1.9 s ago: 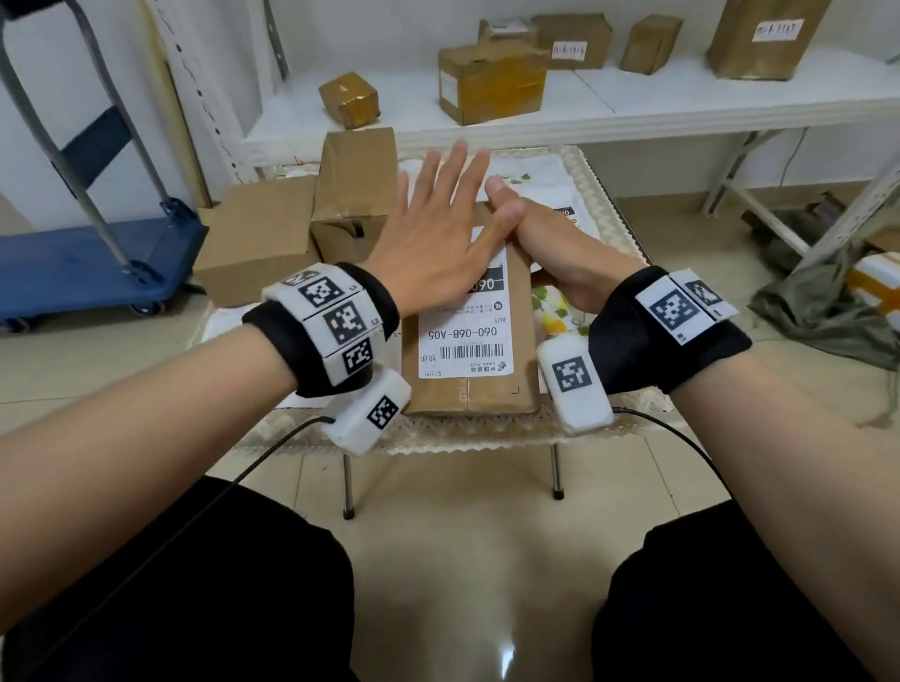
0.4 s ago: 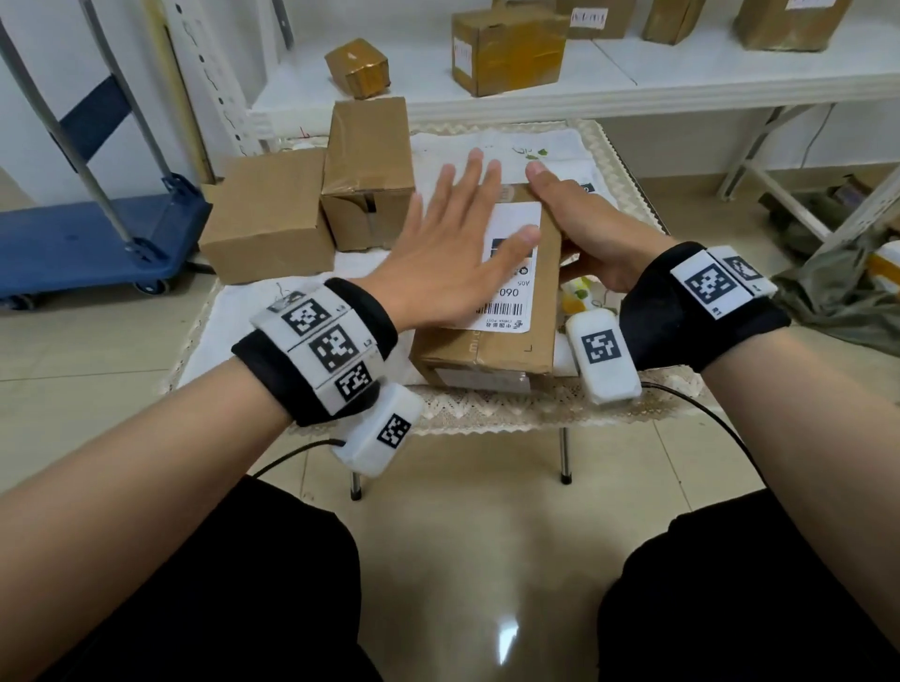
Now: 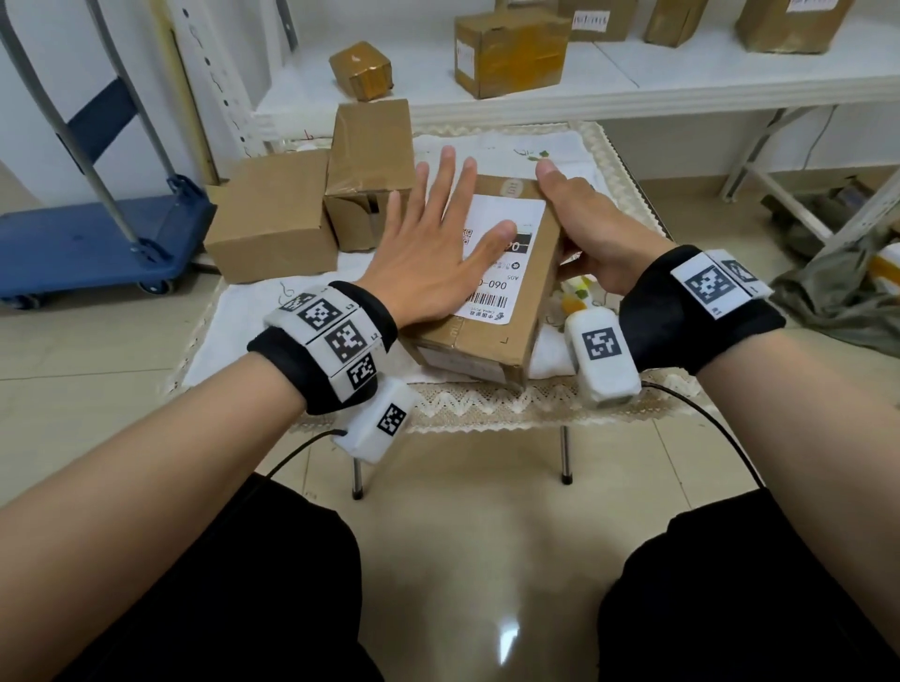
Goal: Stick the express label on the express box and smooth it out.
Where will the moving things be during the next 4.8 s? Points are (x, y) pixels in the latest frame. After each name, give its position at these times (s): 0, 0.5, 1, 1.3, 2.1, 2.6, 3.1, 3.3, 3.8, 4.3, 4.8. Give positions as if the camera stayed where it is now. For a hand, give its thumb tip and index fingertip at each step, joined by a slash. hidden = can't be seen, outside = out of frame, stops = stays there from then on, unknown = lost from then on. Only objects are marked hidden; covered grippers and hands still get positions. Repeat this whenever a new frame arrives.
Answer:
small cardboard box with shipping label: (485, 278) (507, 258) (506, 251) (517, 240) (532, 219) (526, 232) (526, 236) (516, 237) (519, 205) (517, 198) (530, 163)
left hand: (506, 226)/(470, 161) (533, 226)/(494, 156) (490, 203)/(444, 149) (554, 215)/(509, 147) (582, 258)/(537, 171) (554, 206)/(518, 138) (543, 234)/(513, 167) (513, 218)/(470, 158) (476, 193)/(471, 223) (435, 178)/(466, 193) (442, 88)/(463, 128)
right hand: (539, 153)/(526, 202) (563, 141)/(553, 184) (576, 143)/(574, 186) (582, 140)/(578, 178) (591, 139)/(587, 176) (590, 126)/(574, 173) (591, 137)/(579, 179) (590, 141)/(584, 175) (627, 135)/(595, 179) (593, 150)/(572, 174) (617, 145)/(585, 161)

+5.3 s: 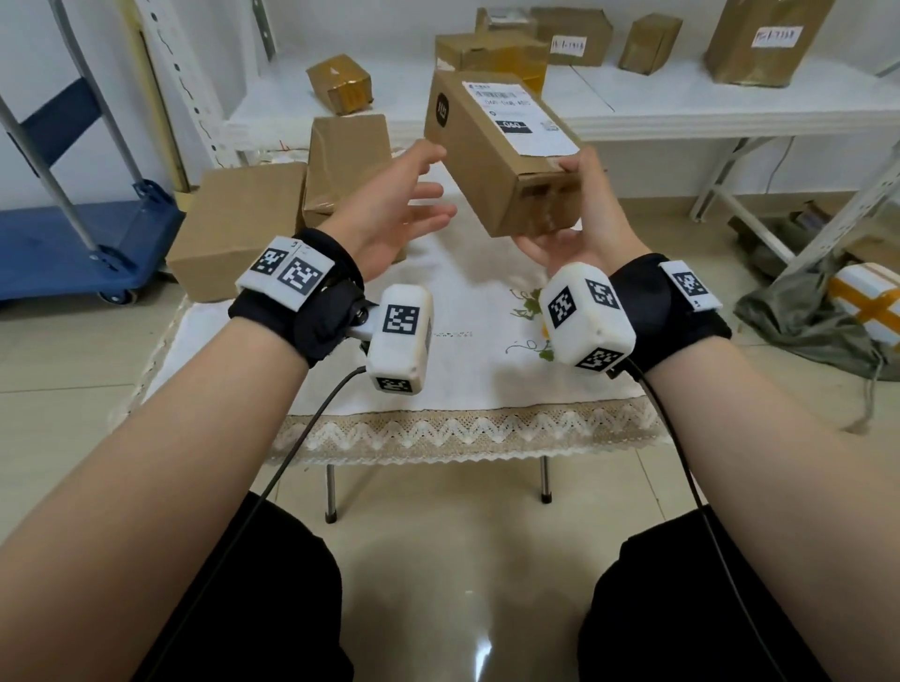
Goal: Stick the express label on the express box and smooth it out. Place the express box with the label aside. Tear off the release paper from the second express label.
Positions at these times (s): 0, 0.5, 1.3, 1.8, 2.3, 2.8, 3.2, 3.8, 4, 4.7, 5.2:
small cardboard box with shipping label: (503, 152) (489, 180) (491, 184) stops
long taped cardboard box: (346, 166) (346, 166) (346, 166) (339, 191) (357, 197) (388, 220) (393, 257) (409, 262) stops
strip of express labels on white release paper: hidden hidden hidden (579, 263) (579, 263) (579, 263) (579, 263) (579, 263) (579, 263) (616, 310) (607, 318)
left hand: (446, 145)/(440, 166) (423, 167)/(427, 185) (376, 164)/(385, 172) (338, 162)/(336, 163) (345, 177)/(344, 184) (375, 219)/(357, 210) (389, 241)/(380, 248) (427, 193)/(407, 182) (482, 182)/(473, 174) (616, 294)/(608, 294) (576, 323)/(573, 279)
right hand: (541, 161)/(555, 184) (481, 178)/(526, 204) (506, 188)/(510, 197) (429, 191)/(429, 198) (400, 188)/(402, 211) (429, 222)/(439, 231) (440, 262)/(442, 266) (500, 233)/(501, 246) (563, 222)/(560, 229) (635, 267)/(628, 271) (615, 297)/(615, 273)

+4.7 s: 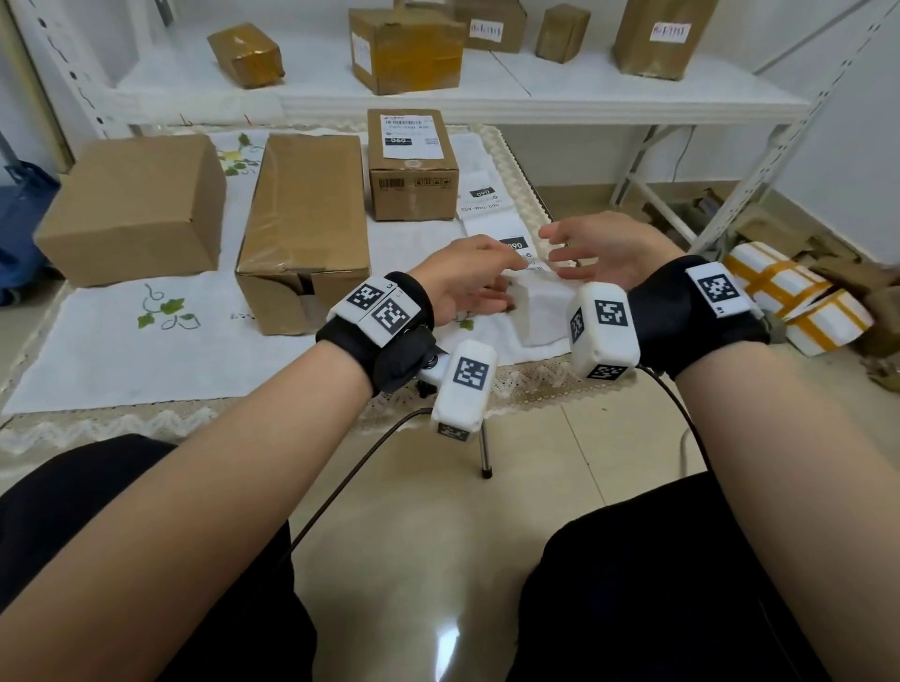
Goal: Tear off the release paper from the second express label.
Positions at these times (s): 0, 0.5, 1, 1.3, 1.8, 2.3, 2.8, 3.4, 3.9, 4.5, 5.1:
strip of express labels on white release paper: (523, 274) (517, 284) (503, 283) (507, 284) (506, 294) (501, 297) (504, 289) (502, 288) (509, 291) stops
left hand: (526, 261)/(519, 263) (491, 291)/(487, 249) (480, 282)/(476, 271) (495, 271)/(477, 272) (506, 265)/(498, 267) (496, 279)/(493, 273) (492, 262)/(490, 256) (488, 247)/(482, 244) (496, 251)/(487, 250) (485, 249)/(477, 249) (485, 248)/(477, 243)
right hand: (543, 237)/(539, 242) (527, 266)/(527, 244) (509, 270)/(512, 248) (510, 273)/(523, 252) (506, 284)/(505, 243) (508, 289)/(500, 246) (490, 266)/(510, 246) (494, 261)/(490, 252) (493, 259)/(492, 257) (490, 257)/(489, 259) (490, 266)/(490, 265)

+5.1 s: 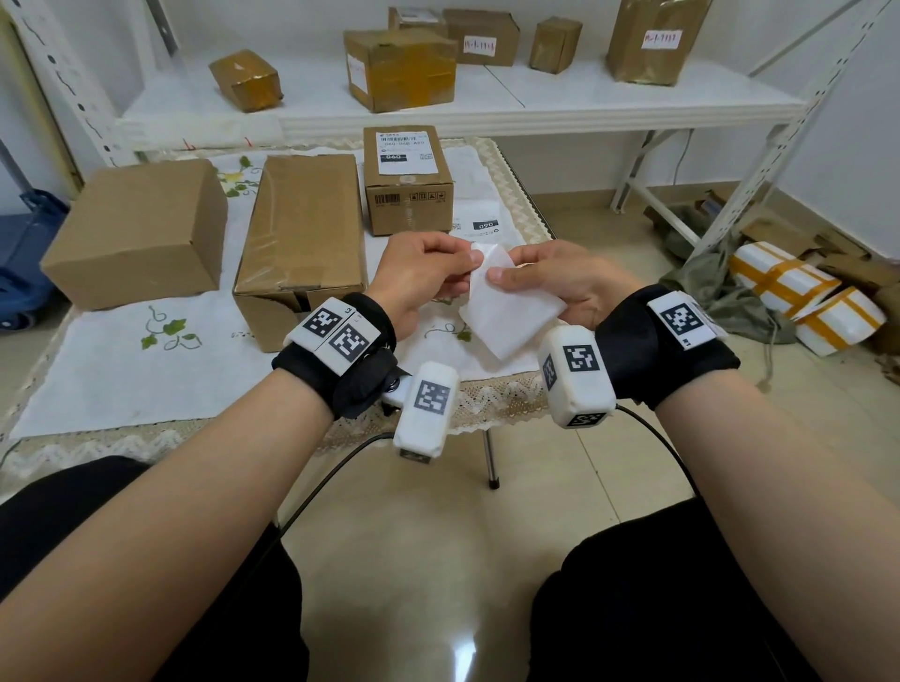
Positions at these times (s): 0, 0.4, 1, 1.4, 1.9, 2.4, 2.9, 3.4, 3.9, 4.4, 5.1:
left hand: (479, 260)/(472, 255) (487, 260)/(485, 272) (477, 253)/(477, 262) (477, 248)/(474, 260) (477, 247)/(478, 257) (479, 232)/(480, 267) (491, 262)/(477, 268) (488, 266)/(476, 270) (492, 272)/(475, 272) (491, 273)/(474, 268) (482, 260)/(459, 255)
right hand: (486, 278)/(485, 277) (484, 282)/(488, 280) (486, 291)/(480, 278) (478, 289)/(483, 288) (483, 293)/(488, 292) (478, 282)/(483, 294) (482, 284)/(488, 291) (488, 299)/(493, 294) (481, 305)/(488, 293) (485, 309)/(493, 298) (494, 244)/(490, 262)

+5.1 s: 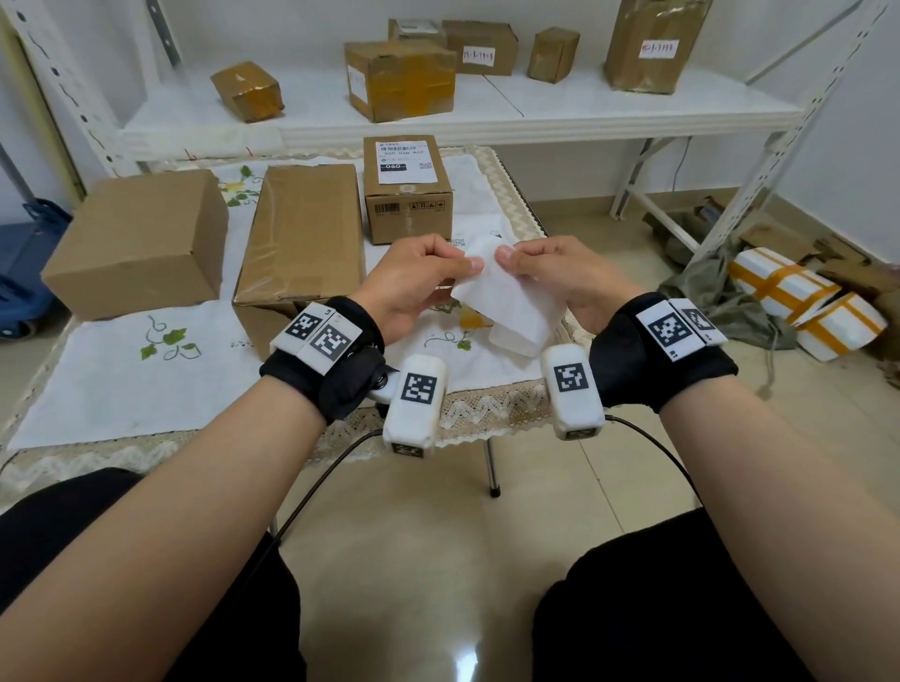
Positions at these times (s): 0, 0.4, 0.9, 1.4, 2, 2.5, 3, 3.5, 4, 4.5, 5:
left hand: (482, 269)/(459, 264) (477, 265)/(457, 251) (473, 257)/(481, 233) (470, 254)/(475, 229) (475, 251)/(478, 230) (474, 254)/(479, 232) (473, 255)/(478, 234) (467, 245)/(472, 225) (470, 251)/(471, 231) stops
right hand: (493, 253)/(489, 270) (496, 255)/(492, 267) (497, 255)/(495, 268) (501, 256)/(495, 266) (478, 282)/(485, 281) (483, 289)/(487, 285) (480, 301)/(485, 291) (492, 297)/(497, 287) (483, 262)/(484, 272) (497, 269)/(487, 268) (494, 287)/(489, 280)

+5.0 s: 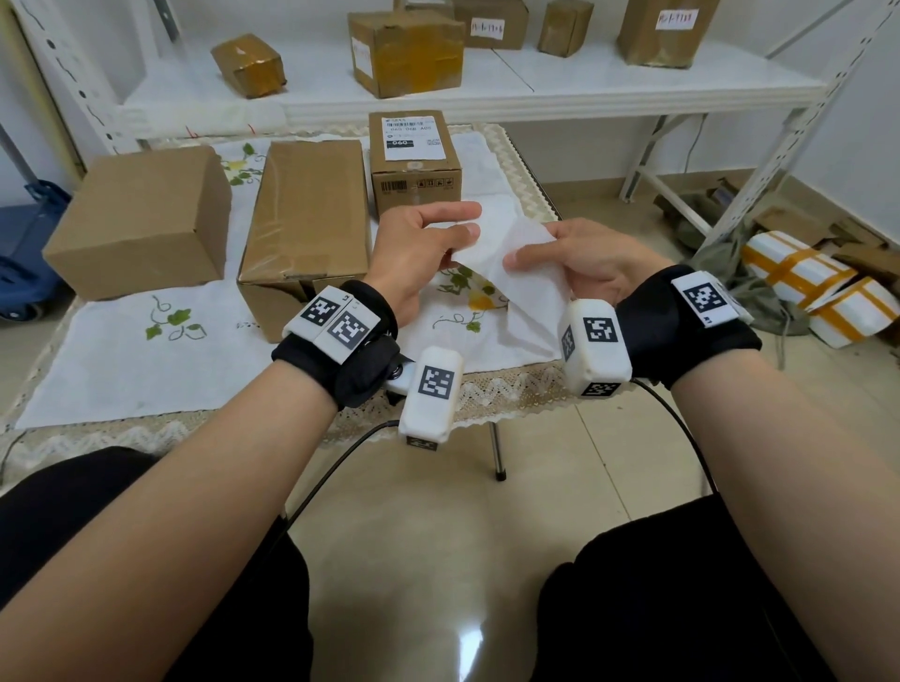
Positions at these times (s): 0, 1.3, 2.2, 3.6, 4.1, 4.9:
strip of express labels on white release paper: (515, 267) (514, 267) (516, 257) (512, 238) stops
left hand: (476, 233)/(478, 210) (474, 225)/(481, 205) (476, 217)/(485, 190) (469, 210)/(475, 181) (464, 215)/(469, 189) (459, 208)/(462, 182)
right hand: (505, 266)/(499, 260) (500, 289)/(509, 288) (504, 291)/(511, 280) (521, 226)/(508, 234) (507, 242)/(508, 253) (518, 236)/(526, 232)

